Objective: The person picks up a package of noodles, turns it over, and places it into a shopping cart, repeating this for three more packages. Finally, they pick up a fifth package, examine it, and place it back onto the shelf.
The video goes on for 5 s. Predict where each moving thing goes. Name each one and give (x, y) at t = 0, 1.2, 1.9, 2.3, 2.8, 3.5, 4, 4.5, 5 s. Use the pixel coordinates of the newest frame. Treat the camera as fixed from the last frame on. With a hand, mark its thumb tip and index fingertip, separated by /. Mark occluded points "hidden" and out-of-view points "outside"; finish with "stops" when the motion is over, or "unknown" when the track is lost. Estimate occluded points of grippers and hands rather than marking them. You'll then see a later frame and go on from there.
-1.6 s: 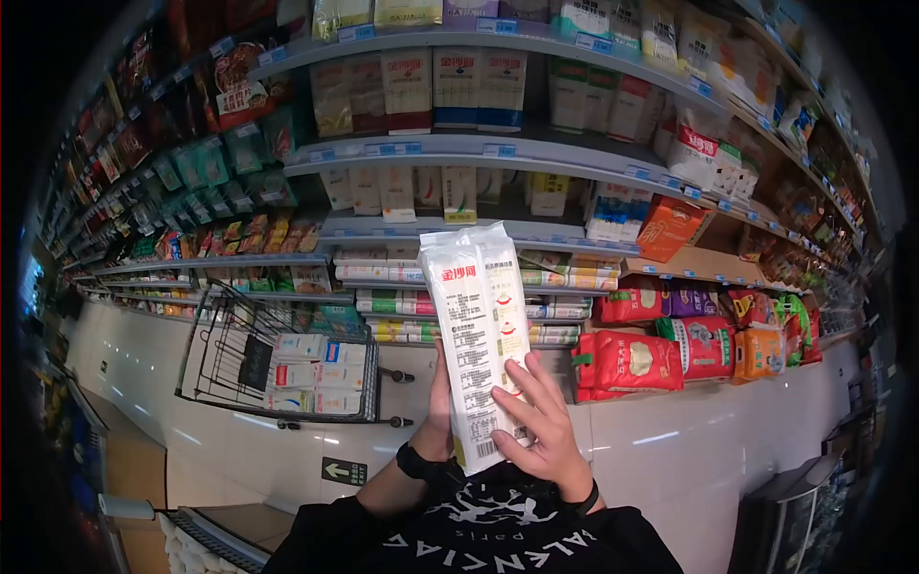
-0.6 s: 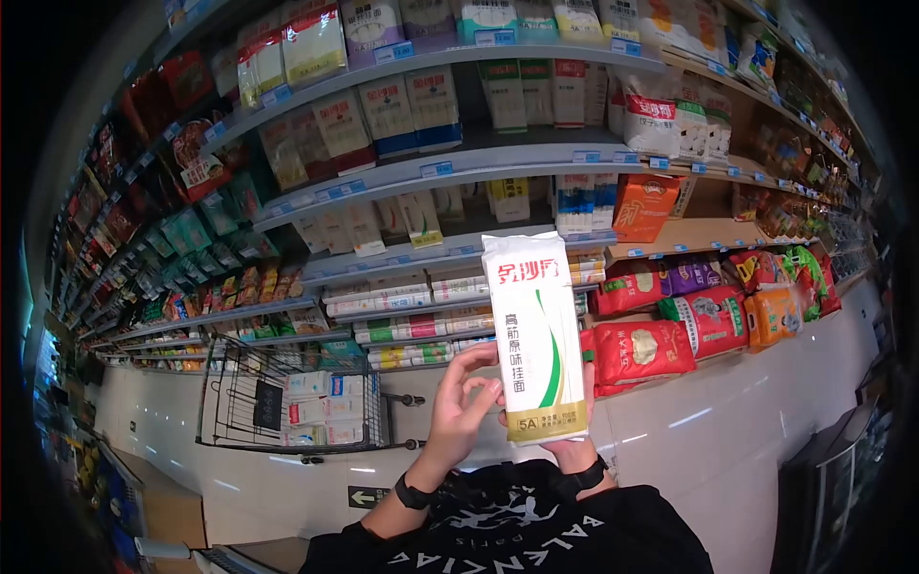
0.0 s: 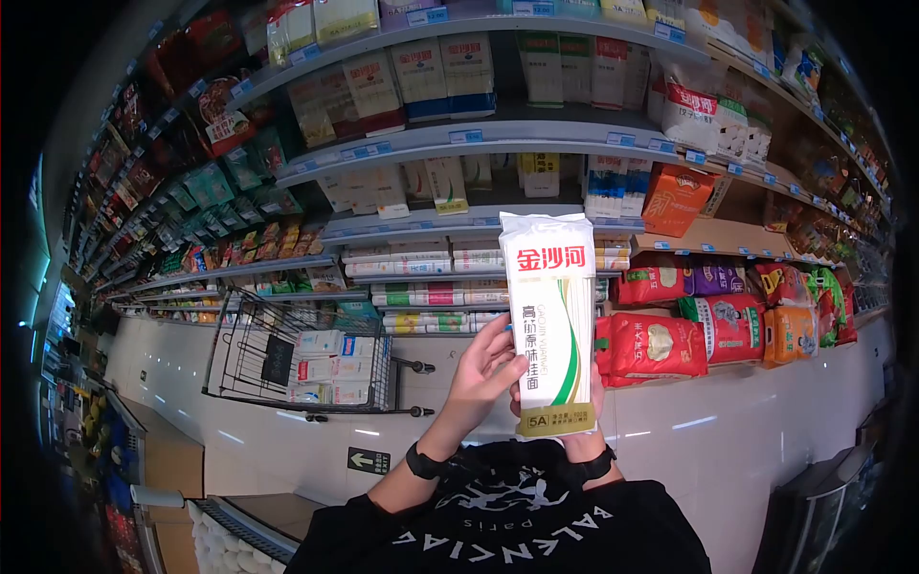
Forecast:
white noodle package with green stripe: (551, 326) (505, 330) (426, 293) (375, 255) (417, 233) (460, 195) (476, 191) (446, 272) (453, 324)
left hand: (526, 360)/(515, 314) (498, 349)/(506, 317) (398, 276)/(442, 252) (362, 259)/(386, 234) (407, 229)/(396, 204) (443, 187)/(439, 174) (457, 187)/(458, 168) (418, 274)/(421, 251) (436, 327)/(436, 305)
right hand: (599, 364)/(535, 346) (526, 408)/(540, 365) (476, 369)/(465, 347) (401, 303)/(400, 273) (432, 240)/(436, 220) (465, 204)/(462, 197) (481, 200)/(483, 189) (449, 288)/(450, 276) (451, 350)/(464, 334)

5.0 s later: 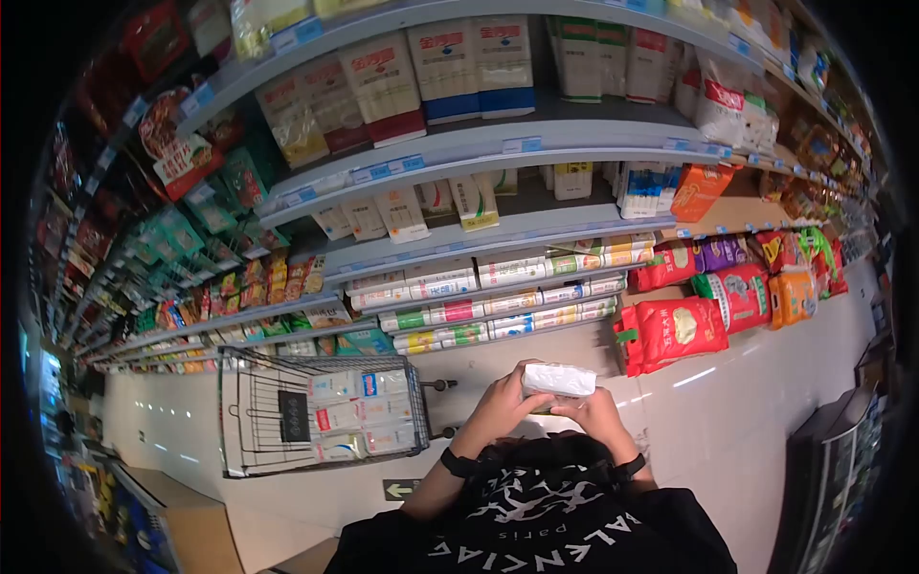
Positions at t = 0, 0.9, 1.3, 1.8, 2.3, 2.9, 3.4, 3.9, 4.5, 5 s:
white noodle package with green stripe: (557, 385) (669, 448) (648, 424) (594, 355) (557, 221) hidden hidden (504, 193) (513, 195) (506, 186)
left hand: (548, 397)/(538, 368) (664, 428)/(651, 415) (646, 415)/(632, 397) (579, 381)/(591, 364) (544, 251)/(557, 233) (510, 187)/(503, 184) (465, 215)/(461, 212) (426, 296)/(422, 287) (363, 355)/(356, 354) (370, 414)/(362, 415)
right hand: (555, 410)/(562, 388) (666, 468)/(666, 447) (635, 448)/(640, 420) (596, 357)/(600, 337) (565, 230)/(563, 215) (534, 207)/(533, 199) (580, 234)/(572, 225) (507, 202)/(500, 193) (511, 199)/(513, 185) (519, 206)/(522, 193)

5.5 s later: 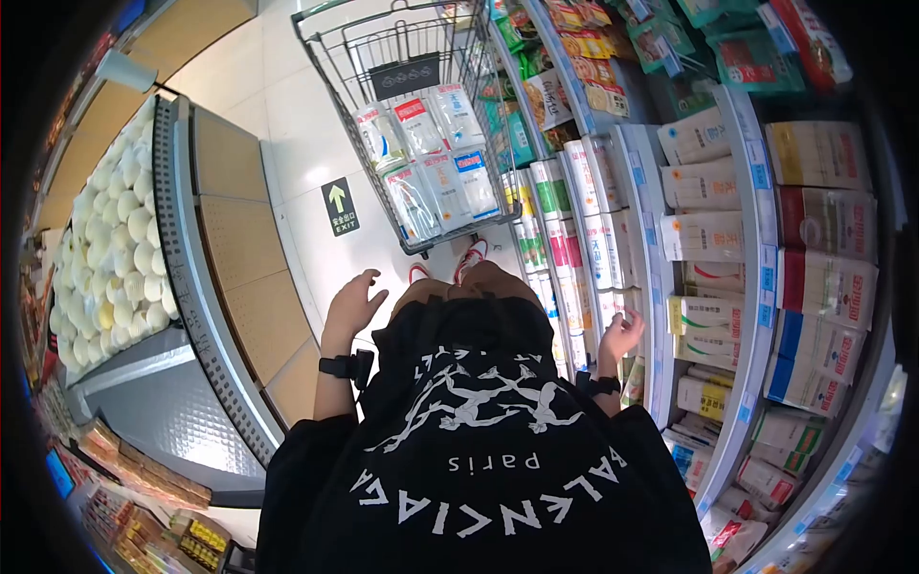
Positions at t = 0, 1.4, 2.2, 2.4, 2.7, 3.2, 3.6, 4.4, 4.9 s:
white noodle package with orange lettering: (445, 189) (440, 182) (441, 183) (417, 203) (416, 237) (407, 453) (414, 524) (334, 513) (353, 495)
left hand: (386, 292)/(377, 275) (359, 148)/(356, 151) (349, 152)/(342, 156) (378, 178)/(389, 187) (393, 253)/(411, 238) (380, 446)/(402, 425) (353, 503)/(394, 475) (278, 499)/(395, 487) (278, 469)/(389, 457)
right hand: (620, 316)/(627, 307) (439, 199)/(456, 188) (427, 200)/(442, 198) (403, 224)/(422, 217) (392, 257)/(428, 245) (363, 453)/(405, 431) (381, 511)/(415, 486) (331, 530)/(400, 506) (345, 512)/(414, 508)

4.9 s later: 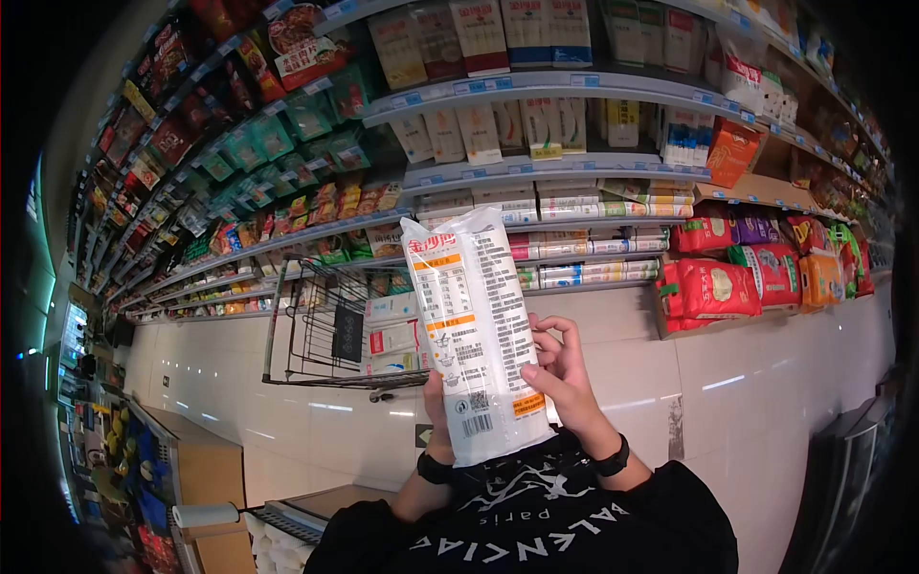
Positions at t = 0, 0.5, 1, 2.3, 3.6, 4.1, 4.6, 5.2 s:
white noodle package with orange lettering: (477, 336) (499, 343) (501, 352) (537, 338) (541, 264) (451, 223) (425, 220) (436, 173)
left hand: (423, 367)/(485, 321) (458, 395)/(511, 359) (466, 387)/(513, 359) (554, 385)/(496, 324) (523, 323)/(505, 304) (412, 254)/(418, 251) (402, 255)/(401, 244) (418, 198)/(413, 193)
right hand: (521, 371)/(537, 316) (519, 383)/(541, 320) (532, 381)/(544, 326) (530, 380)/(525, 358) (543, 282)/(541, 266) (467, 222)/(466, 218) (428, 215)/(438, 207) (444, 173)/(451, 171)

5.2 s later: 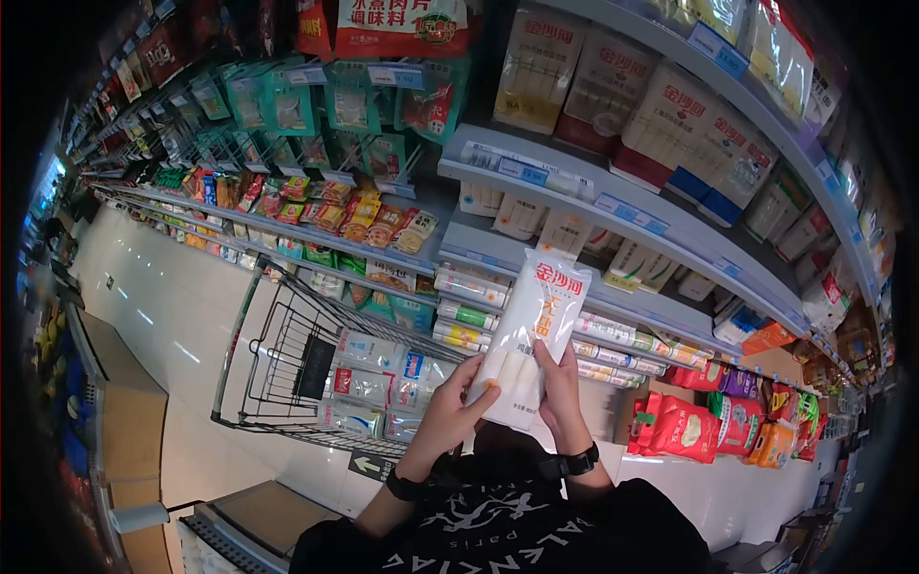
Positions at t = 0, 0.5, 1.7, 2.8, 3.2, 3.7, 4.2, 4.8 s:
white noodle package with orange lettering: (528, 340) (519, 241) (567, 232) stops
white noodle package with blue stripe: (353, 420) (353, 420) (353, 420) (346, 414) (337, 414) (349, 421) (461, 455) (578, 514)
left hand: (498, 390)/(487, 358) (521, 250)/(497, 218) (341, 464)/(327, 462) (314, 437)/(306, 437) (311, 434)/(304, 434) (316, 438)/(308, 437) (349, 443)/(323, 454) (550, 531)/(555, 514)
right hand: (539, 344)/(542, 329) (534, 224)/(533, 220) (444, 438)/(440, 429) (366, 427)/(369, 408) (353, 428)/(359, 416) (364, 429)/(362, 422) (483, 482)/(483, 453) (594, 564)/(593, 527)

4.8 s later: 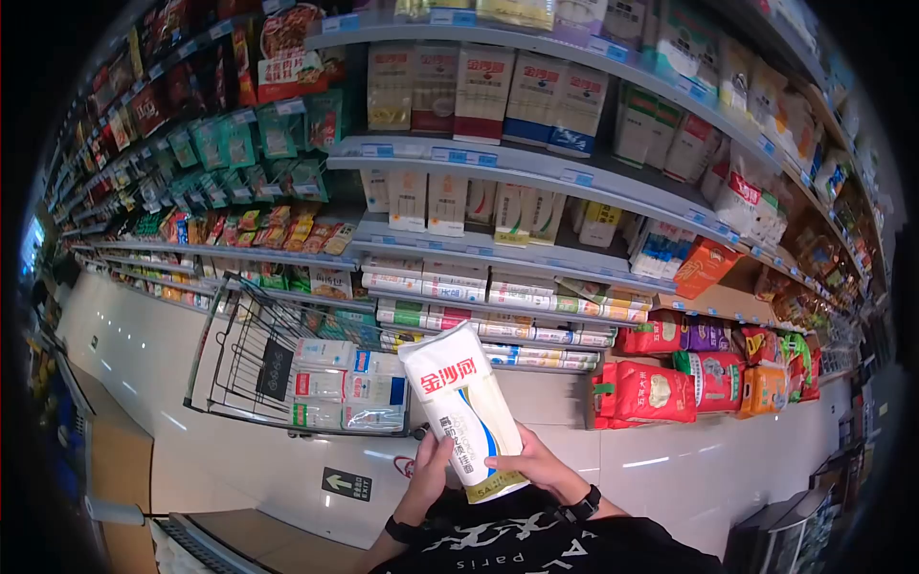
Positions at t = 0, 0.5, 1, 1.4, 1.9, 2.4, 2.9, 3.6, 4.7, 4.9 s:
white noodle package with blue stripe: (464, 412) (606, 418) (647, 398) (670, 376) (676, 351) (705, 296) (690, 278) (709, 272) (705, 258) (705, 254)
left hand: (440, 436)/(448, 422) (538, 436)/(535, 425) (586, 432)/(572, 409) (598, 389)/(589, 375) (606, 354)/(601, 349) (653, 345)/(623, 298) (625, 290)/(635, 282) (655, 303)/(647, 288) (665, 319)/(636, 271) (649, 302)/(640, 285)
right hand: (488, 463)/(482, 422) (548, 473)/(541, 422) (581, 455)/(581, 413) (620, 410)/(605, 389) (637, 385)/(623, 362) (641, 352)/(651, 330) (644, 346)/(645, 340) (665, 331)/(656, 320) (650, 334)/(657, 312) (650, 342)/(663, 314)

